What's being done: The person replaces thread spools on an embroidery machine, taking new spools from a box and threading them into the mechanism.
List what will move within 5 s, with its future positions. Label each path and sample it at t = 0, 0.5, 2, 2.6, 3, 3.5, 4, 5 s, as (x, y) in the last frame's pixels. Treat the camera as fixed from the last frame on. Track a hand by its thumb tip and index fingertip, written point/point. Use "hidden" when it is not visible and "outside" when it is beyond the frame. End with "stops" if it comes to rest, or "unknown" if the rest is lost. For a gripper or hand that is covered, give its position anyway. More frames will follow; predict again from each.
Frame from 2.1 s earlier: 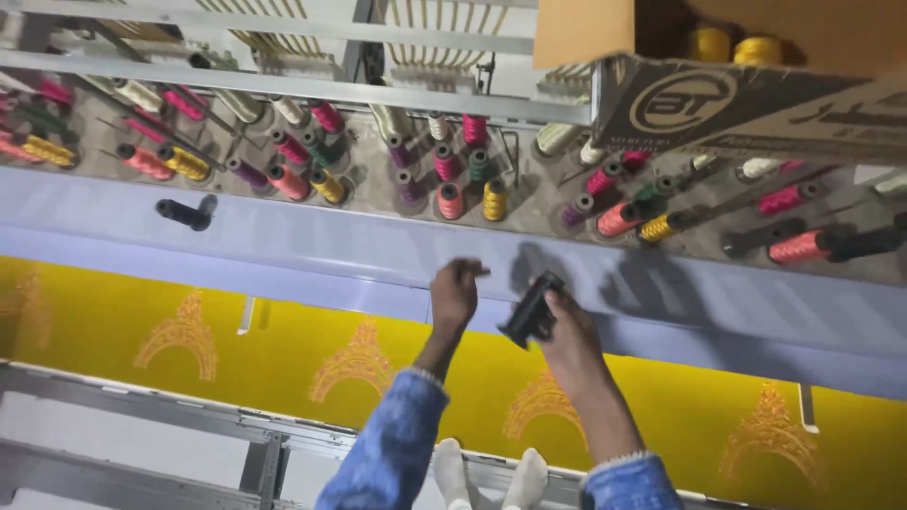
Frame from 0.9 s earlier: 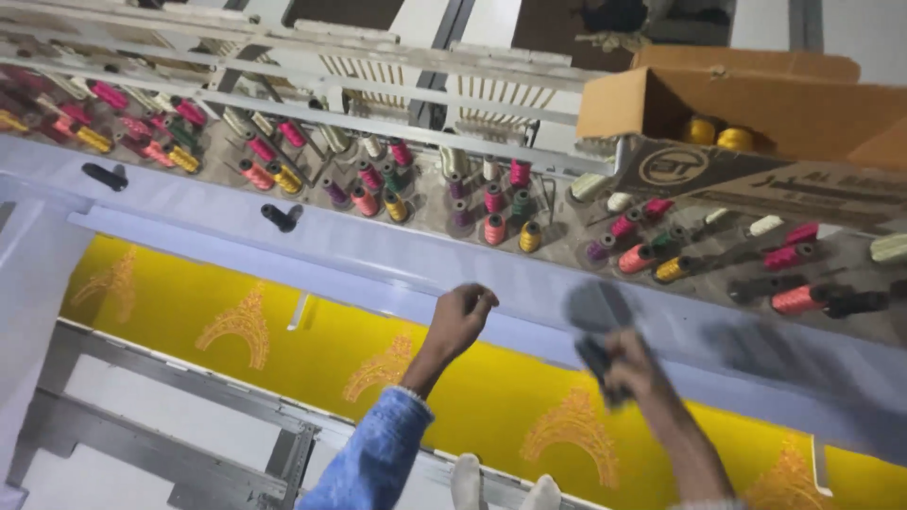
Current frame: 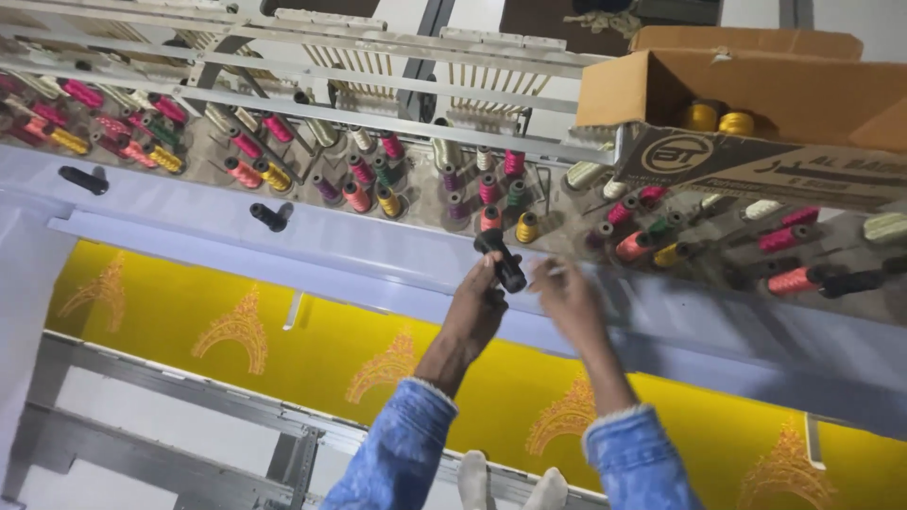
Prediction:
empty black spool: (500, 261) (626, 333) (563, 427) (533, 410) (580, 296) (566, 280) stops
open cardboard box: (751, 125) (751, 125) (751, 125) (751, 125) (751, 125) (751, 125) (783, 131) outside
left hand: (494, 259)/(505, 256) (480, 289)/(490, 287) (523, 355)/(536, 365) (503, 370)/(499, 375) (472, 359)/(468, 339) (453, 329)/(450, 307) (641, 104)/(632, 103) outside/(895, 133)
right hand: (534, 264)/(541, 264) (643, 298)/(630, 293) (545, 415)/(540, 400) (514, 423)/(528, 420) (563, 297)/(576, 289) (603, 281)/(606, 261) (856, 176)/(860, 152) outside

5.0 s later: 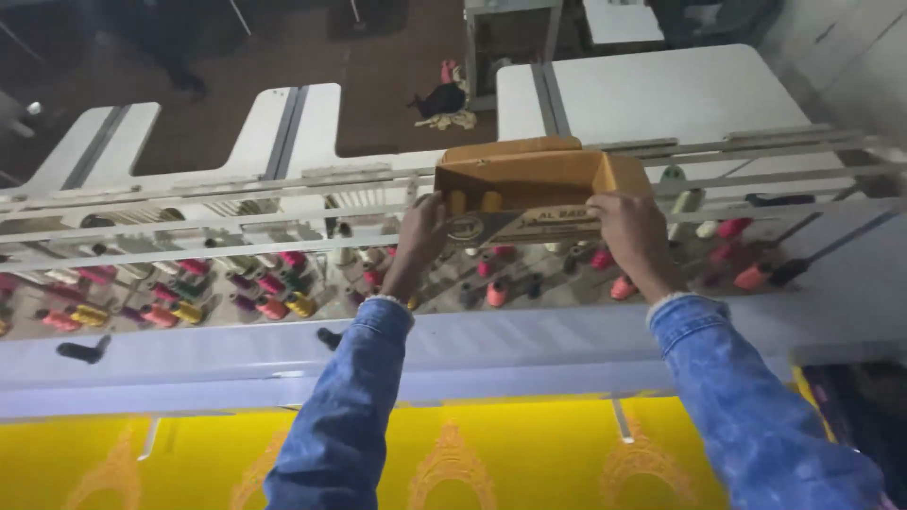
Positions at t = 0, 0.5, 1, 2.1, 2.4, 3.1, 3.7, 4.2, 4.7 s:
open cardboard box: (531, 194) (654, 178) (668, 176) stops
yellow thread spool: (490, 201) (490, 201) hidden (550, 260) (499, 303) (512, 356) (570, 388) (552, 349) (523, 329)
left hand: (443, 205)/(441, 190) (577, 196)/(573, 177) (588, 193)/(583, 177) (549, 265)/(558, 257) (513, 302)/(512, 297) (504, 340)/(520, 362) (576, 402)/(567, 381) (560, 368)/(543, 347) (501, 349)/(532, 329)
right hand: (594, 209)/(584, 204) (715, 179)/(705, 182) (669, 181)/(684, 174) (623, 305)/(584, 264) (600, 338)/(588, 345) (556, 449)/(541, 460) (610, 329)/(602, 342) (602, 402)/(591, 407) (603, 391)/(587, 398)

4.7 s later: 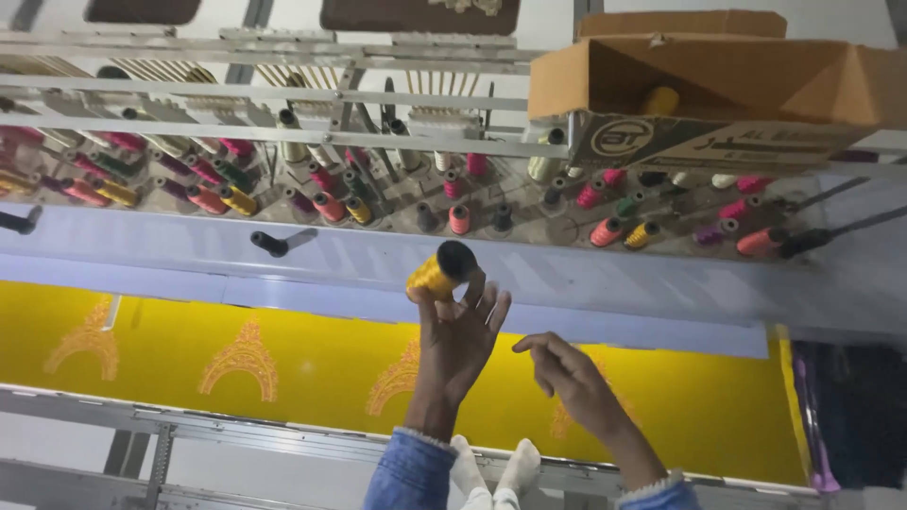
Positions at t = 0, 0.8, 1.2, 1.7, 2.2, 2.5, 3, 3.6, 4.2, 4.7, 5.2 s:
yellow thread spool: (441, 272) (441, 267) (448, 271) (466, 240) (500, 218) stops
empty black spool: (502, 218) (502, 218) (502, 218) (533, 240) (544, 310) (555, 341) (562, 376) (592, 385) (504, 229) (494, 266) (653, 328)
left hand: (420, 288)/(464, 270) (434, 267)/(442, 277) (454, 278)/(446, 272) (477, 251)/(457, 236) (478, 239)/(485, 239) (471, 284)/(483, 282) (521, 345)/(533, 350) (482, 294)/(489, 304) (498, 263)/(502, 260) (481, 264)/(492, 268) (454, 282)/(470, 282)
right hand: (534, 351)/(516, 354) (547, 359)/(541, 351) (505, 224)/(516, 214) (526, 249)/(549, 230) (558, 306)/(558, 296) (558, 323)/(544, 314) (557, 365)/(544, 344) (593, 385)/(588, 357) (484, 233)/(505, 201) (497, 279)/(508, 278) (667, 322)/(657, 299)

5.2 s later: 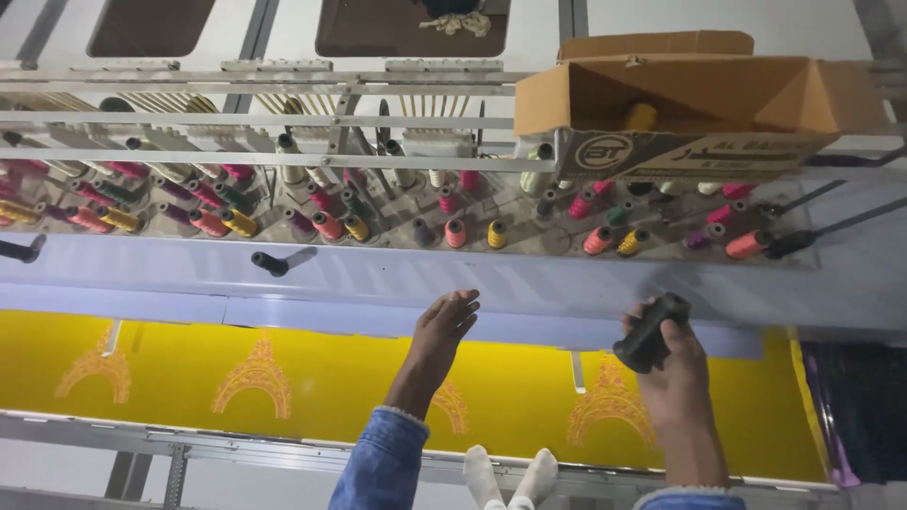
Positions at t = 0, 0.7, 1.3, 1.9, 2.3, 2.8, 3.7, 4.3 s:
yellow thread spool: (641, 118) (641, 118) (641, 118) (641, 118) (641, 118) (641, 118) (641, 118) (648, 86)
empty black spool: (651, 333) (618, 376) (611, 382) (537, 387) (523, 372) (540, 309) (520, 278) (520, 278)
left hand: (456, 296)/(471, 295) (407, 310)/(420, 306) (377, 307)/(386, 298) (502, 326)/(511, 349) (516, 336)/(491, 350) (439, 354)/(426, 328) (537, 203)/(553, 167) (564, 162)/(576, 134)
right hand: (664, 326)/(653, 305) (599, 389)/(611, 364) (593, 396)/(605, 371) (512, 396)/(515, 386) (502, 378)/(504, 363) (528, 302)/(544, 299) (692, 110)/(686, 123) (655, 87)/(673, 85)

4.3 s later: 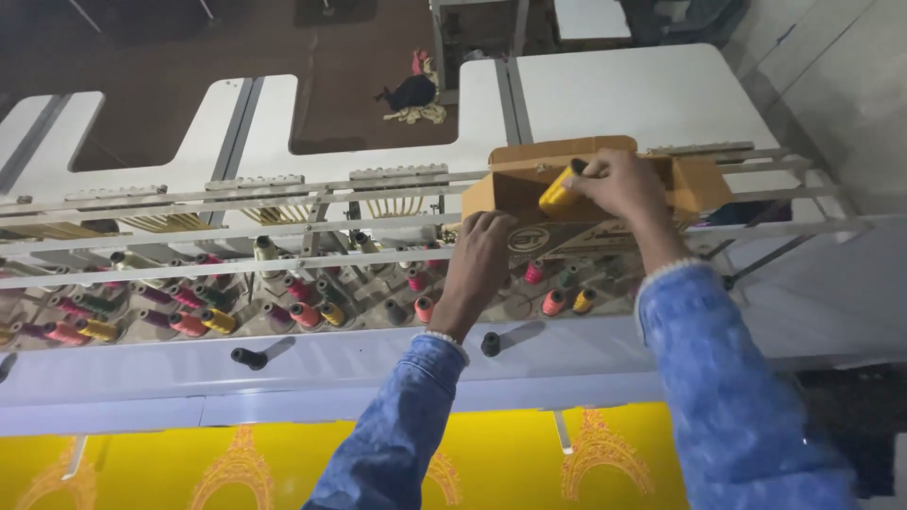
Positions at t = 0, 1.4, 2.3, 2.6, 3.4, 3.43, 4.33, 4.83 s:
yellow thread spool: (563, 188) (419, 330) (595, 373) (517, 322) (534, 305) (530, 305) (474, 344) (478, 355)
left hand: (511, 247)/(517, 224) (434, 322)/(456, 315) (602, 391)/(593, 352) (503, 347)/(539, 327) (530, 309)/(533, 314) (529, 308)/(532, 313) (475, 344)/(479, 348) (480, 358)/(486, 359)
right hand: (570, 187)/(585, 182) (546, 335)/(537, 335) (625, 362)/(606, 353) (624, 403)/(602, 406) (613, 357)/(597, 360) (608, 355)/(593, 357) (542, 222)/(536, 216) (647, 201)/(644, 190)

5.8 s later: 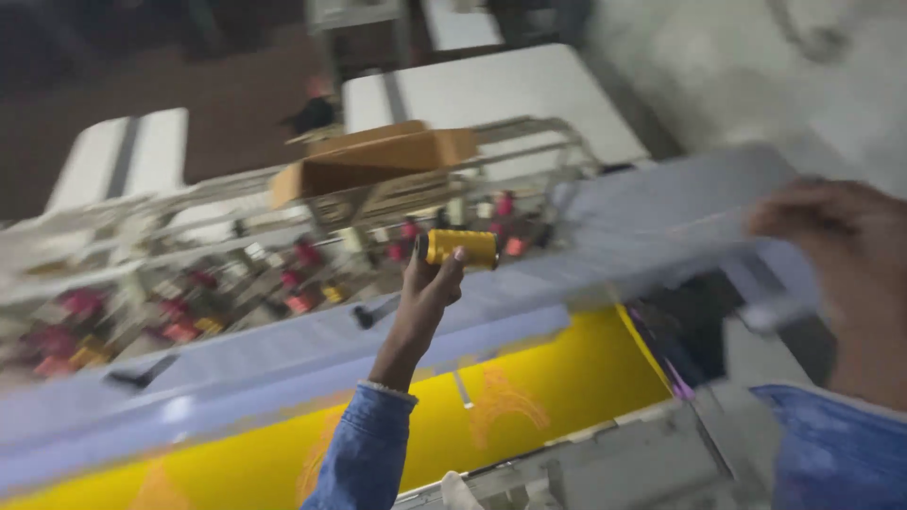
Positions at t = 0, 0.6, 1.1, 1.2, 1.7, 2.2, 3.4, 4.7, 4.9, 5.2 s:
yellow thread spool: (461, 249) (756, 339) (505, 268) (539, 291) (712, 381) (504, 303) (515, 240) (547, 221) stops
empty black spool: (527, 230) (527, 230) (527, 230) (527, 230) (527, 230) (527, 230) (568, 222) (645, 278) (649, 286) (629, 242)
left hand: (459, 252)/(454, 255) (748, 335)/(732, 329) (516, 271)/(511, 266) (551, 294)/(544, 286) (732, 388)/(688, 355) (511, 304)/(499, 302) (524, 239)/(508, 237) (573, 293)/(578, 290) (561, 275)/(566, 274) (553, 266)/(557, 269)
right hand: (753, 224)/(768, 204) outside outside outside (806, 457)/(823, 424) (567, 312)/(564, 302) (560, 240)/(569, 220) (627, 284)/(611, 284) (631, 301)/(613, 297) (624, 256)/(613, 246)

